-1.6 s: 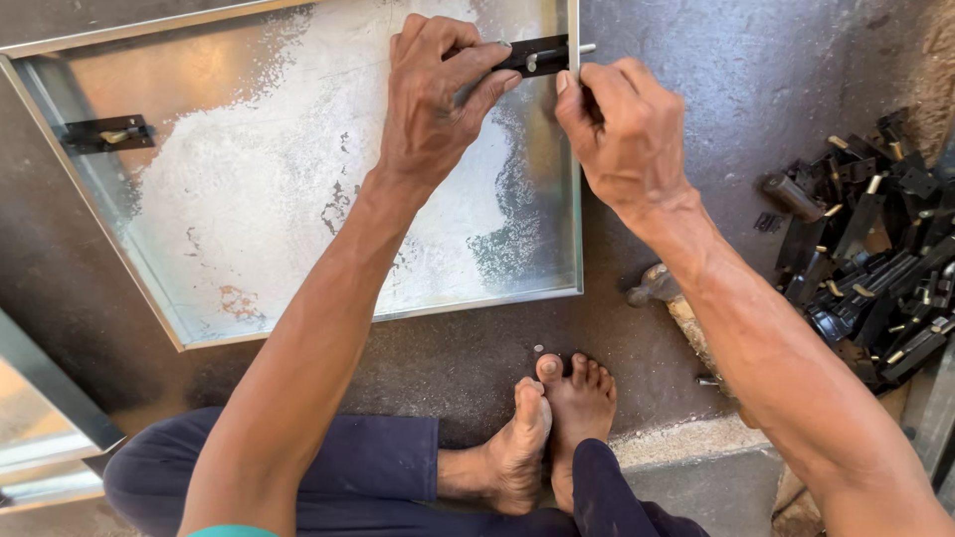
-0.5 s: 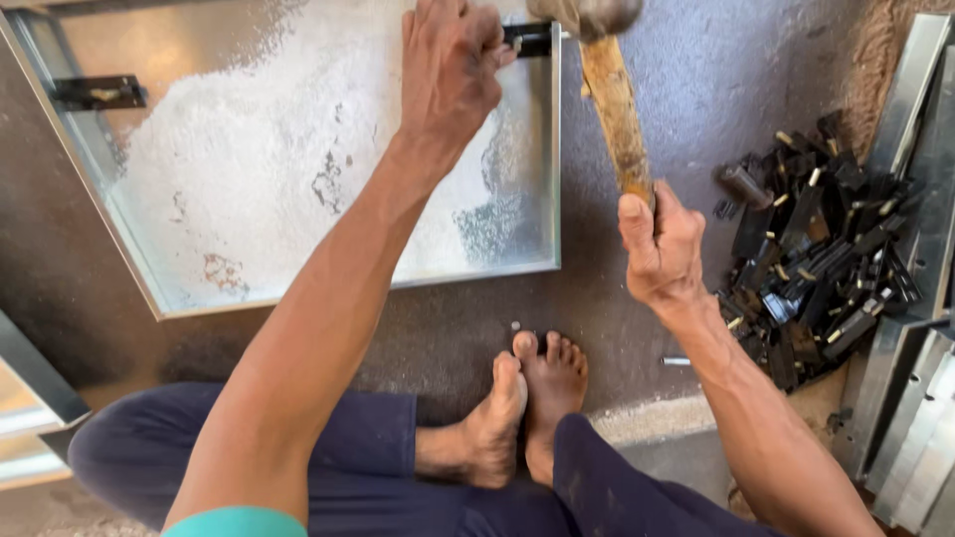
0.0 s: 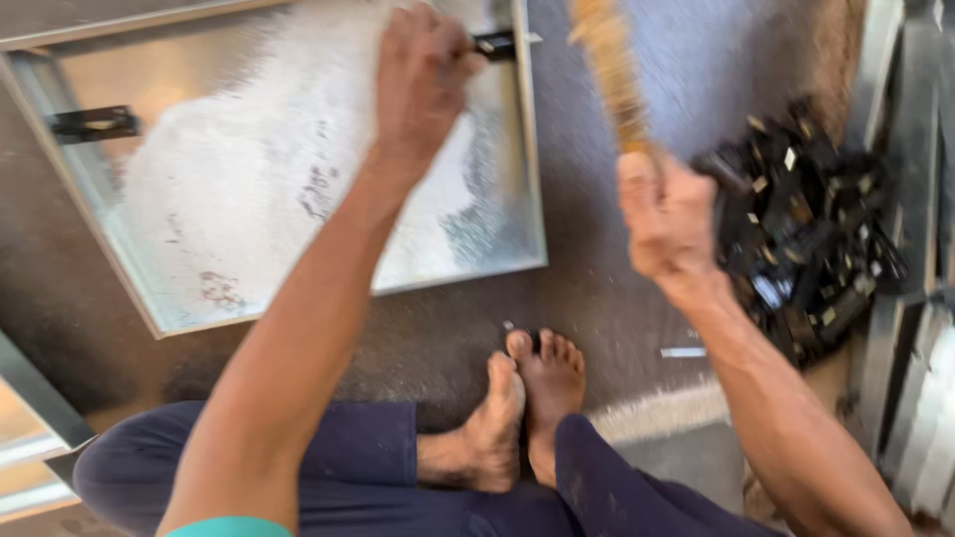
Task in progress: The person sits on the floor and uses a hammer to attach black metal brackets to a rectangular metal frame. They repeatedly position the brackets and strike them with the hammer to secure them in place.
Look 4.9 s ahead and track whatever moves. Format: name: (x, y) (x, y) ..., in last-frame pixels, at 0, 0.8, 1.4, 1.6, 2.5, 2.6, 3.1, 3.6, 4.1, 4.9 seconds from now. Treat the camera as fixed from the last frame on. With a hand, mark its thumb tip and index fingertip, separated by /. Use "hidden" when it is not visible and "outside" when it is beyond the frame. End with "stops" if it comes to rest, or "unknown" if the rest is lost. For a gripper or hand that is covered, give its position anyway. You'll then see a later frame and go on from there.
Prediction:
black latch bracket: (492, 46) (569, 7) (569, 7) (569, 7) (569, 7) (569, 7) (569, 7) (569, 7) (569, 7) (532, 34)
wooden-handled hammer: (619, 90) (825, 159) (626, 191) (642, 165) (718, 76) (824, 100) (840, 157) (660, 163) (676, 45) (704, 185)
thin steel punch: (683, 352) (616, 153) outside outside outside (618, 75) (726, 292) stops
thick dark cylindrical punch: (719, 170) (719, 170) (719, 170) (719, 170) (719, 170) (719, 170) (685, 126) outside outside (694, 239)
left hand: (470, 48)/(457, 46) (602, 202)/(594, 187) outside outside outside (583, 87)/(600, 37) (664, 143)/(678, 126) outside outside (560, 91)/(562, 40)
right hand: (635, 165)/(629, 184) (793, 253)/(764, 282) (641, 263)/(641, 289) (652, 240)/(646, 262) (732, 182)/(713, 219) (813, 214)/(779, 256) (805, 249)/(762, 278) (664, 247)/(650, 277) (701, 139)/(675, 181) (716, 239)/(732, 246)

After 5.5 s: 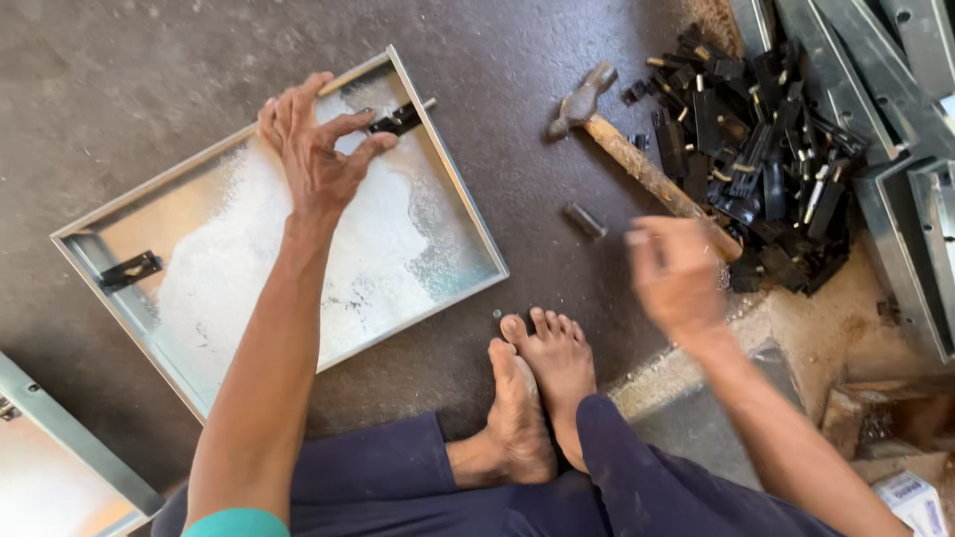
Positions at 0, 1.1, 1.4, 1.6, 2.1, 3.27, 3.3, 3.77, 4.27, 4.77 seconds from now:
metal tray with white patch: (286, 239) (299, 282) (321, 280) (312, 324) (317, 314) (311, 291) stops
black latch bracket: (395, 121) (391, 145) (414, 149) (393, 167) (408, 166) (462, 143) (463, 144) (460, 151) (465, 138) (466, 146)
wooden-handled hammer: (645, 172) (645, 172) (645, 172) (645, 172) (645, 172) (539, 206) (535, 210) (535, 203) (548, 197) (533, 219)
left hand: (395, 148)/(370, 122) (494, 353)/(471, 353) (457, 335)/(438, 339) (432, 356)/(416, 360) (452, 347)/(431, 355) (435, 154)/(389, 108) (435, 154)/(389, 108) (435, 156)/(391, 123) (435, 150)/(390, 118) (432, 155)/(382, 96)
right hand: (643, 235)/(646, 227) (741, 292)/(732, 271) (691, 290)/(682, 284) (562, 295)/(559, 283) (561, 209)/(572, 173) (552, 271)/(565, 279) (550, 270)/(563, 276) (553, 270)/(574, 285) (564, 268)/(584, 282) (557, 272)/(571, 283)

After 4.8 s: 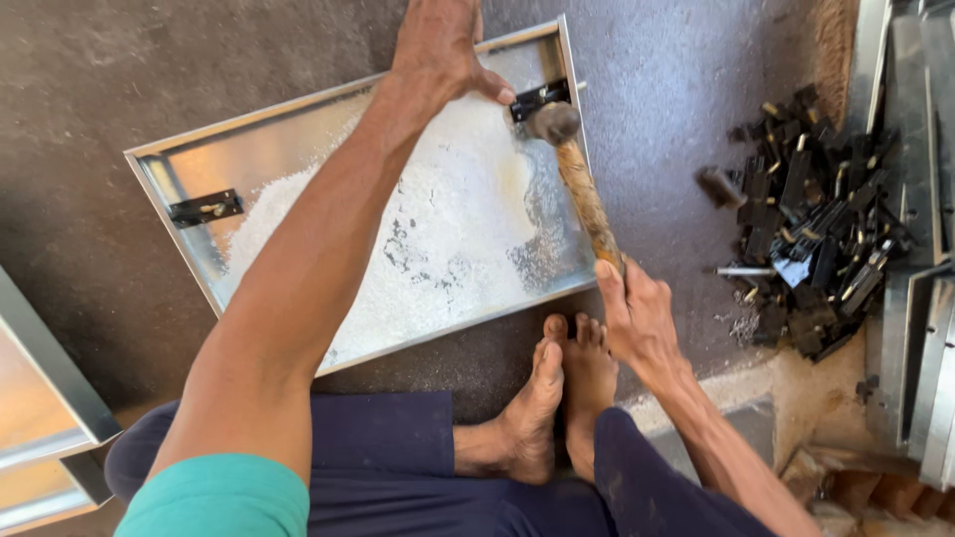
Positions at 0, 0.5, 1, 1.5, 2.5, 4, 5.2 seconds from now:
metal tray with white patch: (380, 204) (380, 204) (380, 204) (380, 204) (404, 243) hidden hidden
black latch bracket: (539, 100) (538, 93) (544, 88) (550, 88) (573, 95) hidden hidden
wooden-handled hammer: (585, 201) (614, 196) (627, 192) (588, 192) (700, 212) (686, 219) (686, 219)
left hand: (508, 97)/(478, 9) (515, 88)/(479, 18) (518, 90)/outside (514, 87)/outside (562, 102)/(527, 87) (153, 263)/(137, 253) (214, 275)/(139, 242)
right hand: (608, 264)/(610, 279) (622, 271)/(628, 283) (619, 263)/(623, 276) (622, 256)/(623, 289) (689, 280)/(710, 259) (725, 125)/(741, 94) (786, 221)/(797, 201)

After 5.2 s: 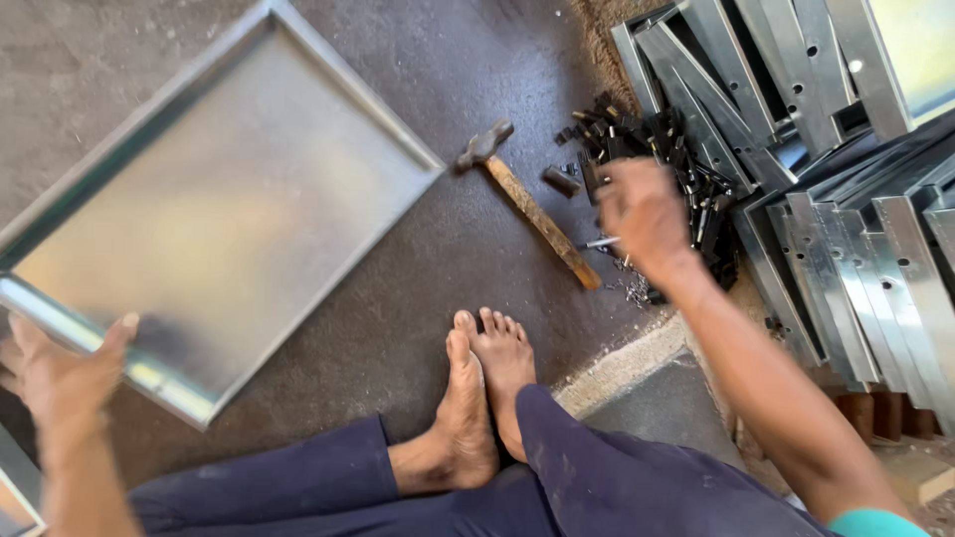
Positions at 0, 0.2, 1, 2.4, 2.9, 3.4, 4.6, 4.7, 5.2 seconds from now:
wooden-handled hammer: (530, 209) (530, 209) (530, 209) (530, 209) (530, 209) (530, 209) (473, 218) (461, 225) (524, 197)
plain shiny metal tray: (216, 209) (242, 207) (216, 222) stops
black latch bracket: hidden hidden (409, 241) (349, 238) (375, 229) (397, 219) (420, 195) (424, 206) (432, 201)
small black metal piece: hidden hidden (648, 309) hidden hidden (529, 258) (529, 258) (529, 258) hidden
left hand: (144, 300)/(84, 280) (360, 251)/(323, 225) (418, 262)/(405, 220) (331, 240)/(329, 241) (364, 234)/(351, 213) (376, 225)/(362, 209) (393, 205)/(388, 201) (394, 209)/(389, 204) (401, 213)/(393, 195)
right hand: (610, 197)/(613, 181) (700, 182)/(727, 169) (617, 305)/(633, 290) (515, 257)/(519, 253) (404, 196)/(393, 187) (392, 220)/(408, 220) (494, 264)/(508, 282) (488, 260)/(505, 280) (543, 259)/(549, 285)

